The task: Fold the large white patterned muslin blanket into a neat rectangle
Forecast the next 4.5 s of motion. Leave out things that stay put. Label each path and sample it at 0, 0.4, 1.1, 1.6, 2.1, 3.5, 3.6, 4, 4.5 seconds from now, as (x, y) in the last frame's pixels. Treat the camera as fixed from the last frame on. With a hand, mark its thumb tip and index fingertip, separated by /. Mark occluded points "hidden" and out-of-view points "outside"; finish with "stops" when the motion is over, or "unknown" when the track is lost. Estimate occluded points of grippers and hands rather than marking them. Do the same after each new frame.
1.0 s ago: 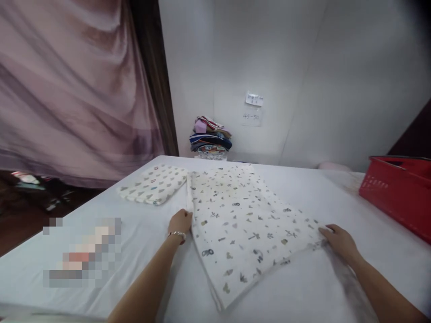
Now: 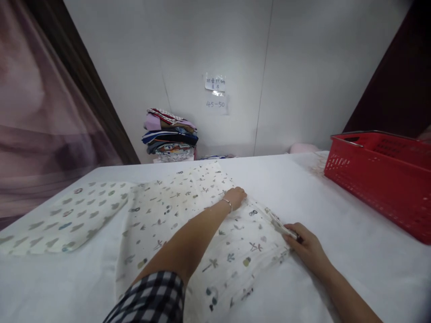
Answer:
left hand: (239, 202)/(247, 200) (239, 197)/(242, 199) (241, 200)/(245, 201) (244, 199)/(246, 201) (245, 200)/(248, 201) (245, 200)/(247, 201) (245, 199)/(247, 200) (245, 197)/(248, 199) (247, 196)/(252, 197)
right hand: (286, 236)/(283, 230) (286, 238)/(279, 232) (286, 238)/(280, 233) (287, 237)/(280, 232) (287, 236)/(282, 230) (288, 235)/(282, 229) (288, 235)/(283, 229) (289, 235)/(285, 226) (291, 234)/(290, 224)

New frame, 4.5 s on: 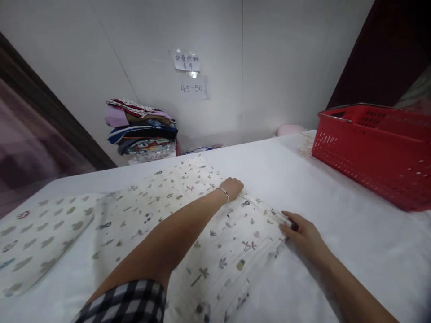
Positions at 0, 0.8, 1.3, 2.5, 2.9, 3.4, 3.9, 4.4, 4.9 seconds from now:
left hand: (236, 190)/(241, 190) (238, 190)/(241, 190) (240, 189)/(241, 186) (257, 209)/(253, 199) (256, 211)/(253, 200) (221, 179)/(224, 178) (219, 180)/(221, 182) stops
right hand: (284, 225)/(282, 213) (285, 224)/(281, 215) (285, 223)/(280, 211) (287, 221)/(281, 213) (255, 231)/(253, 208) stops

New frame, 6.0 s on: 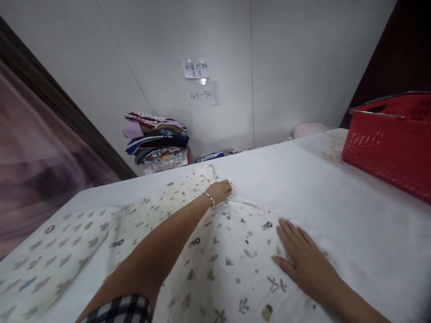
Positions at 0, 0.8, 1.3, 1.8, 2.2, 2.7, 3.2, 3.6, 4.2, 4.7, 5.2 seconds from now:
left hand: (230, 192)/(231, 193) (233, 185)/(234, 185) (235, 186)/(235, 185) (225, 192)/(229, 193) (232, 189)/(233, 190) (235, 189)/(235, 188) (235, 187)/(238, 187) (235, 189)/(241, 186) (238, 183)/(242, 184) (245, 190)/(245, 187) (244, 193)/(247, 193)

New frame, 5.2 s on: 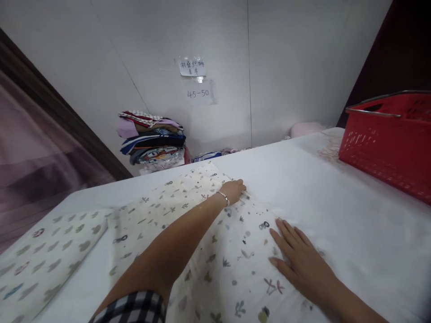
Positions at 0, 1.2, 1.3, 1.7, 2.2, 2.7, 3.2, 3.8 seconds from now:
large white patterned muslin blanket: (198, 242) (198, 241) (198, 241) (198, 241) (197, 243) (195, 244) (199, 258) (196, 261)
left hand: (241, 193)/(244, 193) (239, 191)/(242, 192) (238, 192)/(241, 192) (236, 192)/(239, 192) (241, 190)/(249, 184) (248, 220)/(241, 202) (183, 273)/(180, 246) (139, 281)/(138, 259)

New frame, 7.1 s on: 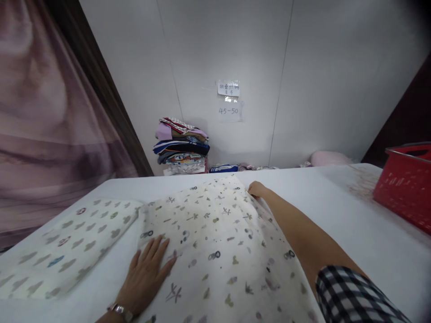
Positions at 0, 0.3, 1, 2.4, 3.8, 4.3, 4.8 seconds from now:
large white patterned muslin blanket: (215, 253) (215, 253) (215, 254) (215, 252) (214, 254) (213, 255) (213, 266)
left hand: (166, 266)/(171, 250) (167, 265)/(170, 246) (169, 264)/(169, 243) (174, 263)/(170, 243) (141, 211)/(144, 210) (143, 211)/(145, 209) (147, 244)/(142, 239)
right hand: (250, 194)/(249, 195) (248, 192)/(249, 191) (244, 190)/(245, 189) (233, 203)/(235, 193) (250, 275)/(241, 247) (245, 274)/(239, 246) (240, 273)/(239, 244)

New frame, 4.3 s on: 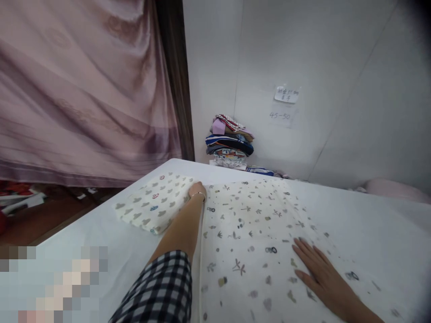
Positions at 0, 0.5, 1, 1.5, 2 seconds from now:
large white patterned muslin blanket: (264, 246) (268, 256) (275, 284) (271, 289) (288, 307)
left hand: (202, 189)/(202, 188) (211, 216)/(204, 211) outside outside outside
right hand: (299, 275)/(292, 247) (299, 271)/(293, 246) outside outside/(364, 304) outside/(339, 317)

